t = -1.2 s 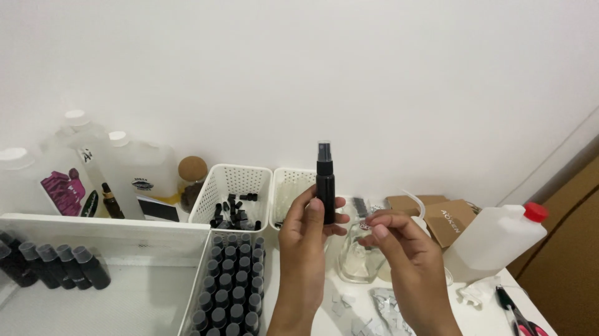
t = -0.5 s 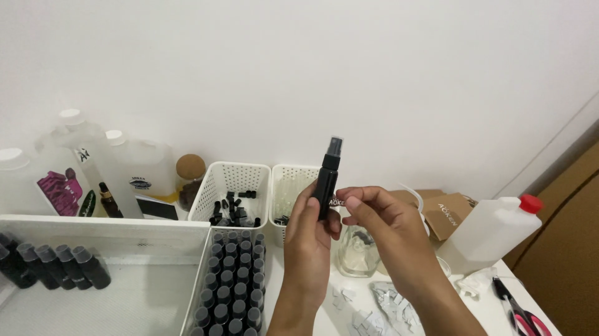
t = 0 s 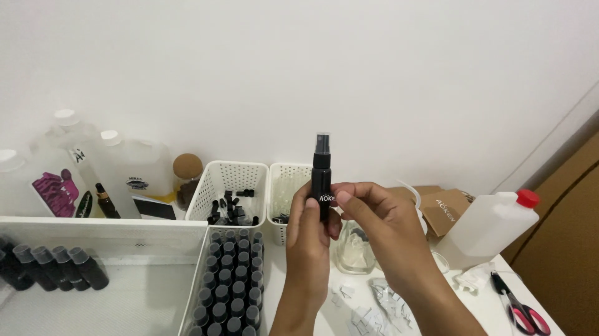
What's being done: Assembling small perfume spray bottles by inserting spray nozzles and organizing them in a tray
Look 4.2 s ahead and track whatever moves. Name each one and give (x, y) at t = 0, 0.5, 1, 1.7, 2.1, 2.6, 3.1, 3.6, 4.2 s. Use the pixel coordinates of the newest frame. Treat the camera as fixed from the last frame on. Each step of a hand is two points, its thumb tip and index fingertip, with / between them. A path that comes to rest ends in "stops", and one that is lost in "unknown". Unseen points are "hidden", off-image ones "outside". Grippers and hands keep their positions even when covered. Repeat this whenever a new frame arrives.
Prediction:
left hand: (312, 200)/(329, 182) (323, 200)/(330, 177) (321, 202)/(327, 176) (334, 206)/(339, 177) (330, 204)/(339, 178) (328, 201)/(338, 178) (327, 202)/(333, 175) (324, 201)/(329, 176) (322, 202)/(329, 176)
right hand: (339, 194)/(328, 199) (347, 195)/(339, 201) (348, 193)/(339, 195) (342, 195)/(334, 198) (342, 195)/(332, 199) (340, 193)/(329, 198) (339, 194)/(329, 197) (339, 195)/(329, 199) (354, 191)/(338, 187)

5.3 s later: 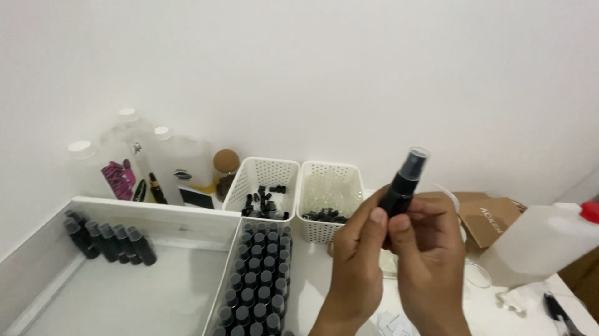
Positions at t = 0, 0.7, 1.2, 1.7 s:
black spray bottle with clear cap: (400, 193) (407, 219) (367, 224) (69, 252)
left hand: (379, 211)/(399, 187) (412, 239)/(408, 207) (373, 216)/(365, 209) (68, 246)/(61, 235)
right hand: (399, 218)/(406, 210) (425, 228)/(404, 215) (415, 237)/(392, 224) (469, 219)/(450, 212)

